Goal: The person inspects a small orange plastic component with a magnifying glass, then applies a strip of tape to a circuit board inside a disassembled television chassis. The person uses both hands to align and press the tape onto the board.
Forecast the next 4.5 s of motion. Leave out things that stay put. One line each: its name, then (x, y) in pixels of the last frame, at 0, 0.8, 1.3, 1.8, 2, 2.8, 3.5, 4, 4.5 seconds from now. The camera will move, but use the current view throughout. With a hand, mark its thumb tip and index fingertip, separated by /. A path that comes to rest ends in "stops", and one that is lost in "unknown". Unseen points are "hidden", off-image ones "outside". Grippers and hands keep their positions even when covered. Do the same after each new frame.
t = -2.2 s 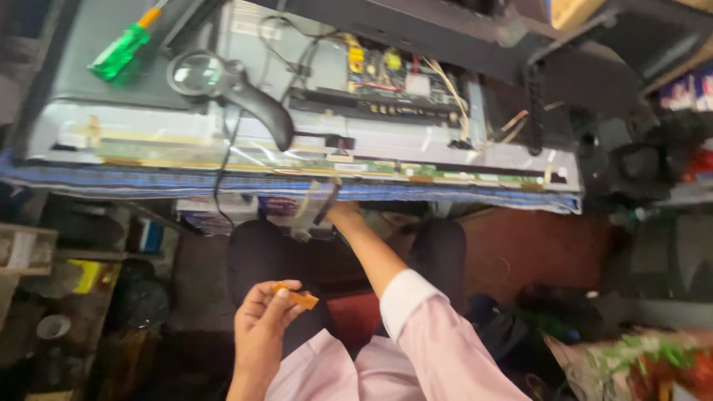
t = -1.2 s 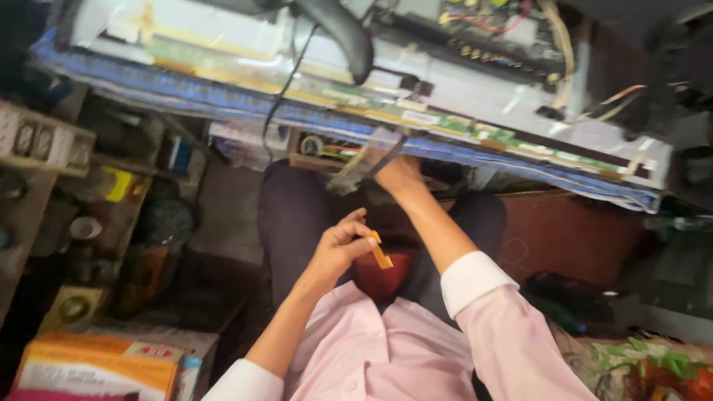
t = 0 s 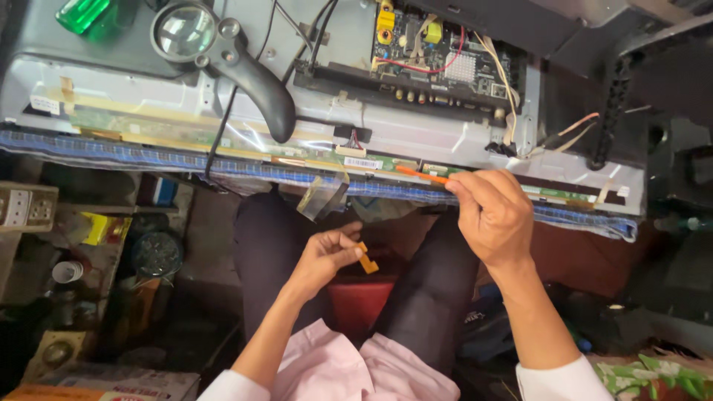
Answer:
small orange flex ribbon strip: (365, 258) (351, 256) (360, 266) (361, 293) (362, 303) (351, 270) (351, 288) (350, 276) (350, 262)
orange toothbrush: (432, 178) (434, 165) (460, 223) (482, 271) (489, 288) (453, 181) hidden hidden (413, 262)
left hand: (364, 249)/(363, 247) (341, 250)/(339, 251) (346, 254)/(345, 254) (333, 295)/(332, 287) (339, 300)/(337, 285) (343, 263)/(338, 262) (337, 278)/(332, 273) (320, 297)/(318, 293) (323, 258)/(325, 254)
right hand: (448, 180)/(454, 176) (452, 162)/(461, 155) (514, 297)/(510, 280) (441, 293)/(447, 278) (485, 271)/(491, 256) (478, 188)/(491, 177) (524, 236)/(532, 222) (462, 278)/(469, 271) (429, 267)/(428, 258)

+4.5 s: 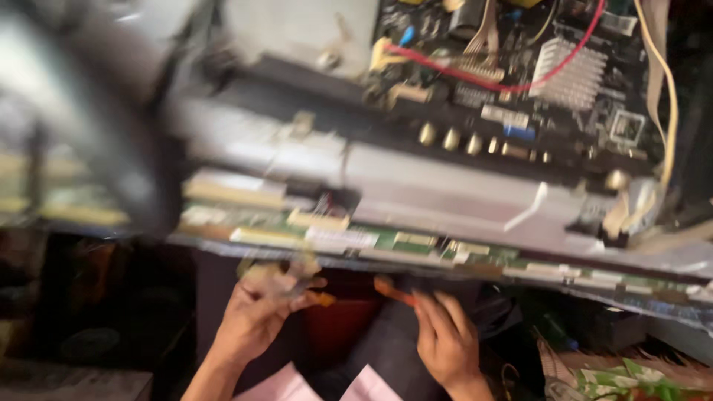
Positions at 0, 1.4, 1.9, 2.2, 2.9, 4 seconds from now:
small orange flex ribbon strip: (320, 297) (233, 370) outside hidden outside outside
black magnifying glass: (78, 128) (78, 128) (78, 128) outside outside outside
left hand: (285, 291)/(289, 285) (180, 395)/(190, 375) outside unknown
right hand: (420, 305)/(420, 293) (293, 377)/(279, 360) outside outside outside outside

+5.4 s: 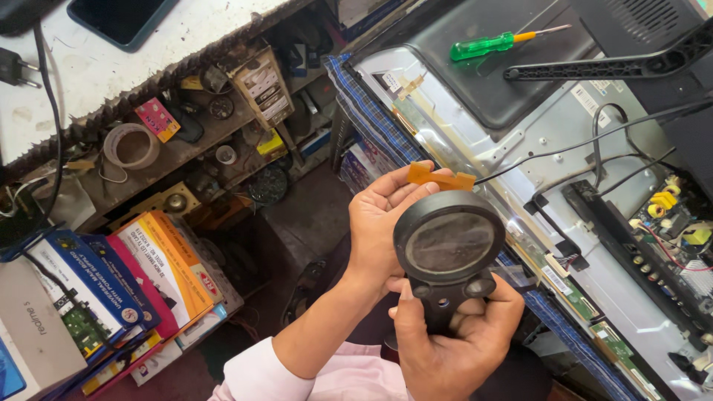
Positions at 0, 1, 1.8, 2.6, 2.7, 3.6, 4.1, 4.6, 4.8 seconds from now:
small orange flex ribbon strip: (441, 177) (451, 186) (452, 188) (454, 190) (454, 190) (448, 187) (436, 187) stops
black magnifying glass: (446, 278) (479, 287) (486, 291) (486, 283) (484, 283) (466, 280) (452, 277) stops
left hand: (429, 185)/(430, 165) (440, 193)/(440, 171) (441, 193)/(442, 175) (441, 195)/(445, 177) (442, 195)/(444, 176) (438, 195)/(441, 176) (440, 200)/(440, 177) stops
right hand: (407, 288)/(467, 270) (439, 288)/(492, 281) (447, 292)/(500, 287) (450, 286)/(504, 277) (448, 285)/(502, 278) (431, 287)/(487, 278) (420, 290)/(478, 274) stops

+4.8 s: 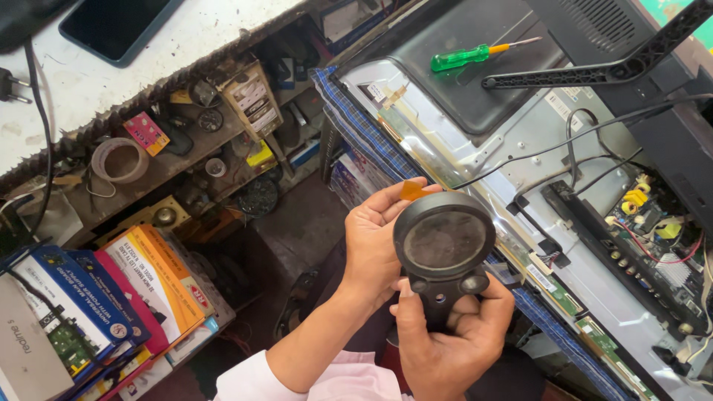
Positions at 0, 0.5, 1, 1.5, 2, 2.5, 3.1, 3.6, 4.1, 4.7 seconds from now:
small orange flex ribbon strip: (416, 190) (417, 192) (418, 190) (414, 194) (413, 195) (351, 226) (374, 193) outside outside outside
black magnifying glass: (441, 277) (445, 278) (447, 277) (443, 281) (441, 280) (449, 378) (456, 291) (514, 59) outside outside
left hand: (423, 202)/(423, 180) (426, 204)/(425, 183) (426, 202)/(427, 183) (422, 206)/(424, 188) (418, 204)/(423, 188) (342, 229)/(343, 215) (357, 182)/(366, 176) outside outside outside
right hand: (410, 288)/(462, 271) (410, 287)/(464, 273) (412, 285)/(466, 271) (409, 290)/(463, 276) (407, 288)/(459, 275) (435, 388)/(456, 380) (438, 305)/(459, 282) (496, 86)/(487, 47) outside outside

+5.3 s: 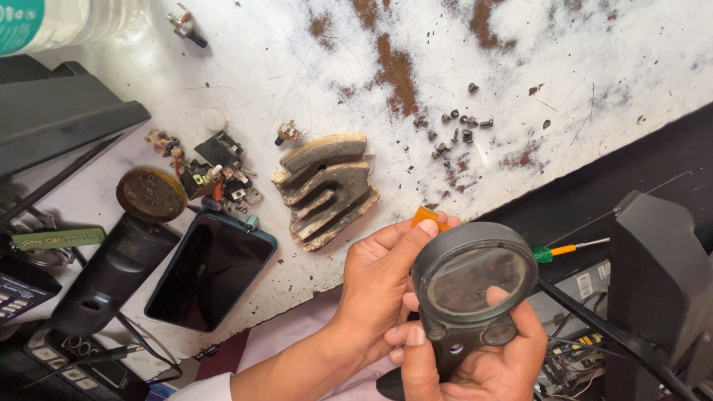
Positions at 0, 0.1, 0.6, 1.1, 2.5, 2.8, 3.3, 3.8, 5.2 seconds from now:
small orange flex ribbon strip: (429, 219) (430, 219) (429, 217) (429, 217) (469, 297) (473, 295) (450, 268) (423, 247) (423, 245)
black magnifying glass: (463, 315) (464, 315) (464, 314) (464, 312) (529, 263) (568, 263) (581, 303) (468, 348) (468, 354)
left hand: (424, 224)/(448, 230) (427, 221)/(453, 228) (425, 219)/(448, 227) (426, 219)/(450, 227) (463, 290)/(478, 292) (456, 284)/(472, 281) (423, 256)/(442, 253) (416, 254)/(436, 261) (420, 247)/(440, 263)
right hand: (420, 323)/(498, 289) (420, 324)/(500, 290) (422, 325)/(501, 287) (420, 326)/(500, 284) (485, 281)/(546, 242) (521, 267)/(580, 239) (530, 315)/(597, 275) (426, 357)/(488, 318) (425, 362)/(491, 324)

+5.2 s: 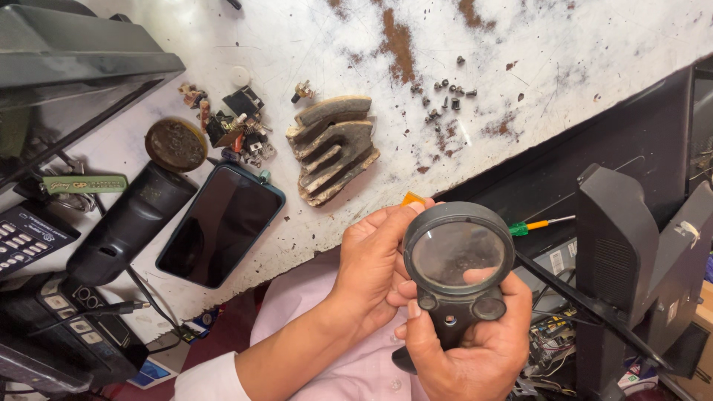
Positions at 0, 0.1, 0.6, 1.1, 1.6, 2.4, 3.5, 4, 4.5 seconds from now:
small orange flex ribbon strip: (416, 202) (415, 203) (433, 217) (440, 220) (442, 220) (443, 220) (441, 223) (441, 222) (431, 222)
black magnifying glass: (455, 292) (454, 293) (470, 309) (480, 312) (483, 314) (483, 315) (481, 317) (480, 317) (564, 156)
right hand: (417, 301)/(474, 266) (417, 304)/(473, 267) (429, 313)/(487, 282) (437, 314)/(491, 288) (440, 314)/(493, 291) (439, 315)/(495, 291) (437, 317)/(493, 293) (437, 318)/(492, 294) (526, 163)/(581, 133)

